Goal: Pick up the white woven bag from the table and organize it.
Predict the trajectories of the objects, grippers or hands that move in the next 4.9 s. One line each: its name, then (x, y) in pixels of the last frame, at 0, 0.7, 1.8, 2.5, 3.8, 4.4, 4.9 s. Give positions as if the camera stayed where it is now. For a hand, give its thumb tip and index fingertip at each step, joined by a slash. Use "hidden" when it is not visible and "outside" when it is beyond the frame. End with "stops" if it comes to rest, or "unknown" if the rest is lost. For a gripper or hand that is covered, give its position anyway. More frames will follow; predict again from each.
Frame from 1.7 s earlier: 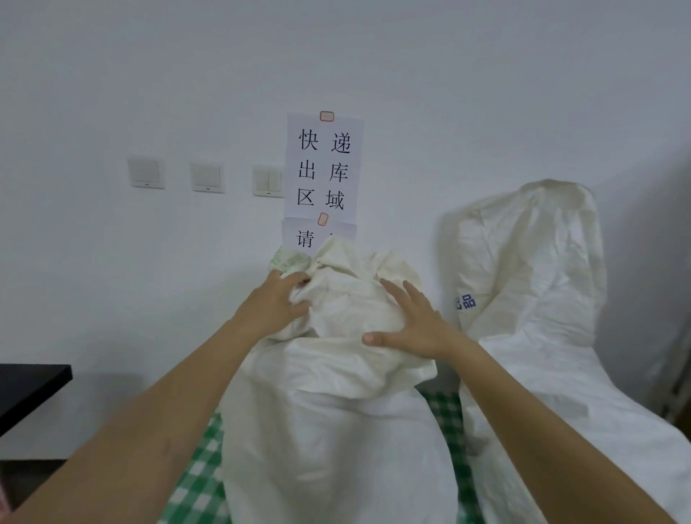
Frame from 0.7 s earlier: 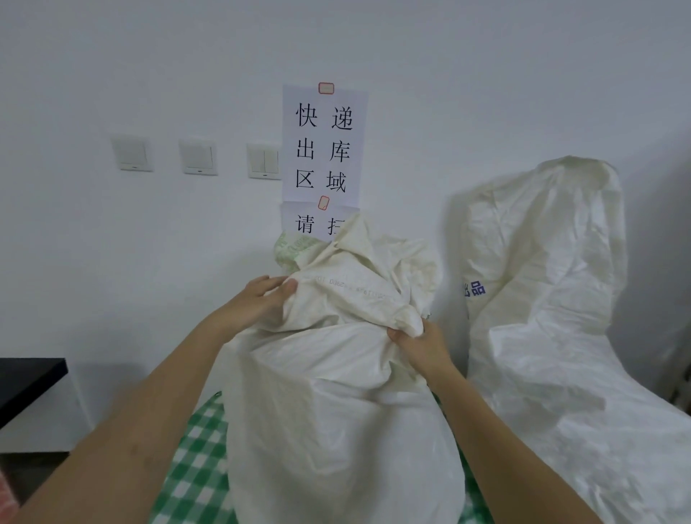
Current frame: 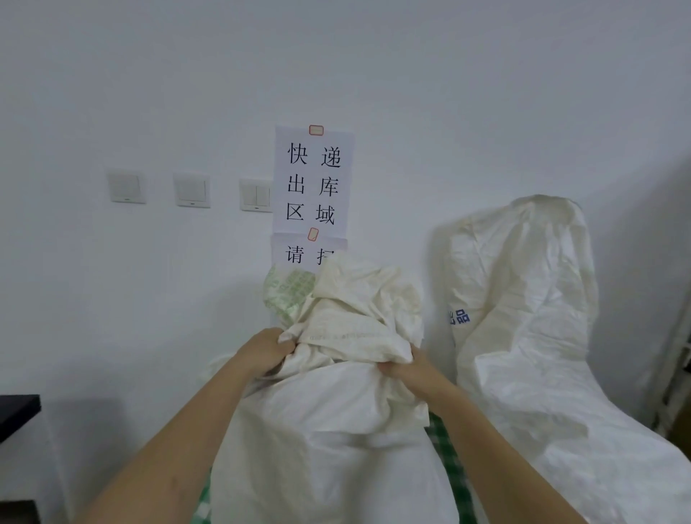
large white woven bag: (333, 421) (333, 409) (342, 355) (350, 334) (350, 378) (358, 366) (353, 393)
left hand: (292, 341)/(286, 353) (293, 312)/(287, 327) (303, 250)/(309, 251) (300, 213)/(309, 221) (319, 293)/(303, 233) (326, 272)/(339, 273) (335, 295)/(332, 306)
right hand: (370, 354)/(380, 336) (382, 319)/(389, 305) (395, 282)/(397, 265) (406, 245)/(410, 225) (411, 310)/(425, 263) (360, 319)/(391, 240) (355, 339)/(371, 329)

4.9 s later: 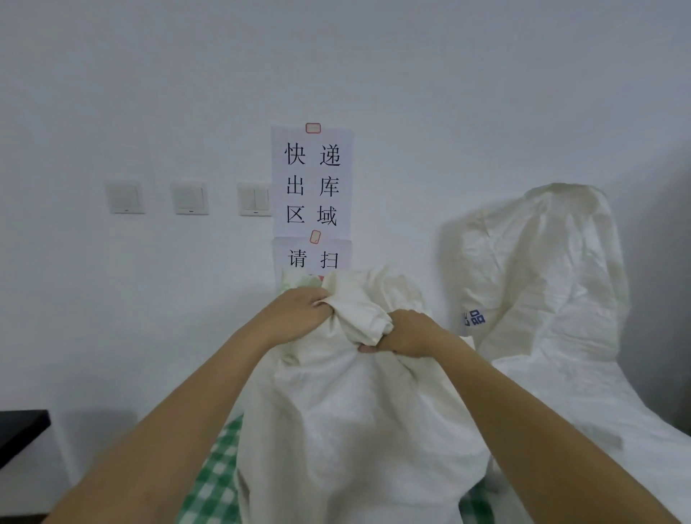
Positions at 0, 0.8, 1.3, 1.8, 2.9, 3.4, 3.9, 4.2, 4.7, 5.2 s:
large white woven bag: (356, 411) (367, 410) (365, 425) (364, 424) (370, 428) (360, 397) (346, 397) (347, 378) (354, 375) (355, 367)
left hand: (332, 305)/(331, 316) (316, 277)/(311, 291) (343, 314)/(330, 291) (338, 302)/(321, 305) (342, 357)/(333, 362) (319, 311)/(320, 319) (320, 280)/(322, 287) (311, 256)/(314, 254) (302, 261)/(295, 248) (374, 266)/(341, 222)
right hand: (357, 351)/(375, 339) (394, 368)/(404, 287) (391, 383)/(401, 346) (393, 375)/(399, 354) (393, 387)/(398, 356) (396, 334)/(404, 312) (393, 309)/(401, 295) (392, 280)/(404, 267) (389, 289)/(404, 273) (411, 283)/(396, 273)

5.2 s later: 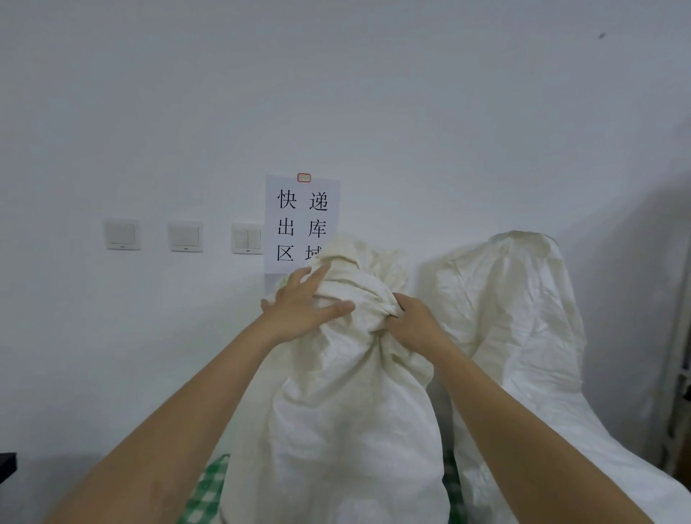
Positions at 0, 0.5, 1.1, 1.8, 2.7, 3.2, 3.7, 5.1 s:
large white woven bag: (340, 394) (334, 384) (329, 348) (331, 388) (332, 396) (335, 416) (339, 443) (341, 408)
left hand: (357, 302)/(329, 263) (338, 296)/(313, 269) (332, 256)/(294, 201) (306, 276)/(290, 286) (286, 331)/(285, 319) (313, 347)/(284, 333) (306, 385)/(297, 341) (303, 305)/(288, 302)
right hand: (390, 317)/(377, 308) (373, 289)/(362, 268) (380, 232)/(364, 204) (335, 340)/(349, 280) (351, 306)/(365, 286) (335, 347)/(367, 318) (368, 372)/(372, 363) (374, 315)/(367, 300)

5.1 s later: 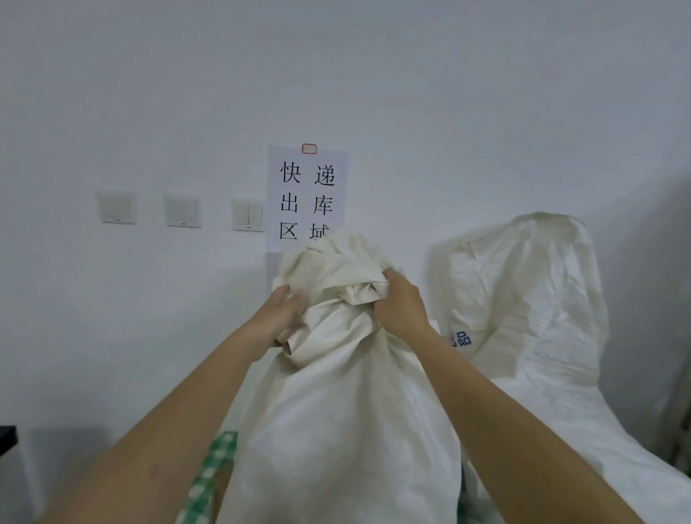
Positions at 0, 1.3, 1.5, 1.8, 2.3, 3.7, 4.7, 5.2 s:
large white woven bag: (343, 400) (350, 416) (349, 414) (337, 402) (326, 408) (331, 423) (341, 428) (348, 386)
left hand: (305, 288)/(288, 284) (329, 301)/(333, 305) (323, 311)/(325, 309) (309, 292)/(308, 280) (279, 301)/(287, 294) (311, 338)/(304, 337) (306, 341)/(306, 328) (300, 273)/(297, 267)
right hand: (382, 301)/(375, 285) (382, 343)/(410, 317) (388, 338)/(405, 348) (401, 303)/(396, 296) (369, 321)/(367, 318) (350, 344)/(352, 354) (366, 344)/(376, 340) (384, 300)/(391, 295)

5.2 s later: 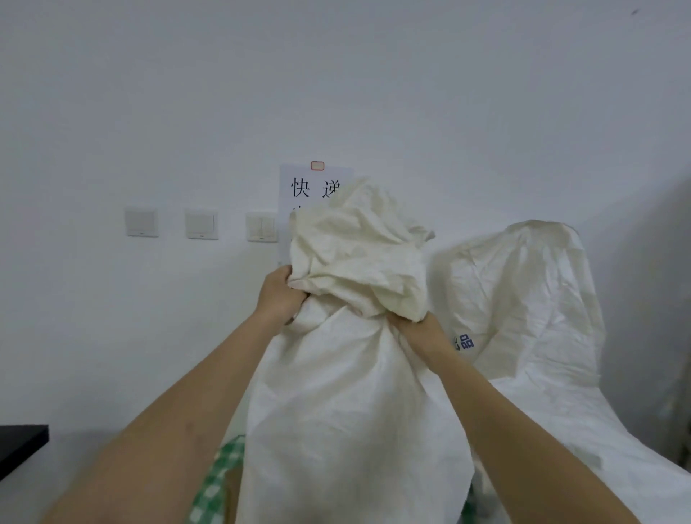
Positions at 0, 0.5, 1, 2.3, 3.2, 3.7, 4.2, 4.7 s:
large white woven bag: (356, 378) (352, 372) (353, 396) (343, 390) (345, 386) (346, 408) (346, 426) (354, 454)
left hand: (312, 277)/(310, 272) (296, 292)/(296, 294) (301, 306)/(307, 297) (314, 292)/(306, 297) (292, 282)/(281, 294) (299, 324)/(288, 291) (318, 365)/(305, 320) (315, 377)/(291, 333)
right hand: (388, 301)/(394, 297) (373, 309)/(380, 302) (391, 300)/(395, 325) (387, 312)/(394, 305) (390, 299)/(412, 303) (386, 372)/(394, 376) (332, 388)/(360, 327) (339, 396)/(344, 394)

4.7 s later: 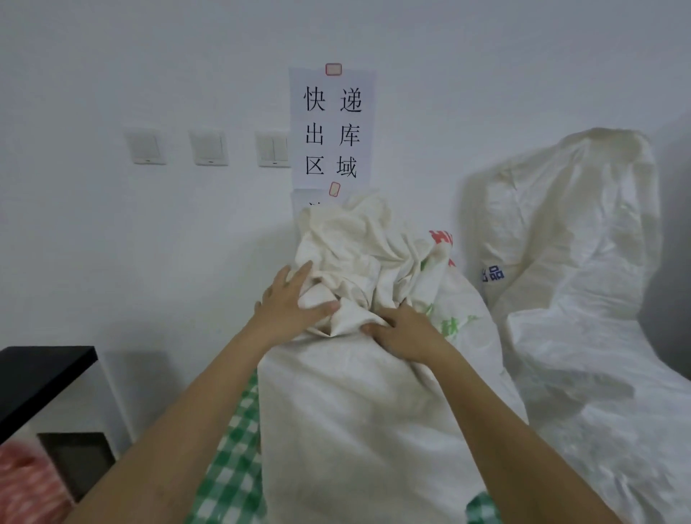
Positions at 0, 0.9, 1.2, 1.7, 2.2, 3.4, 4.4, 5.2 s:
large white woven bag: (378, 378) (371, 364) (373, 368) (380, 350) (378, 320) (387, 349) (404, 344) (385, 355)
left hand: (337, 305)/(311, 261) (319, 312)/(314, 294) (332, 308)/(324, 292) (334, 270)/(315, 263) (342, 228)/(312, 233) (310, 254)/(317, 256) (345, 254)/(347, 272) (342, 272)/(322, 278)
right hand: (363, 323)/(368, 322) (372, 331)/(409, 287) (388, 331)/(400, 289) (408, 272)/(406, 256) (420, 221)/(407, 199) (371, 252)/(402, 265) (407, 299)/(447, 251) (423, 312)/(429, 313)

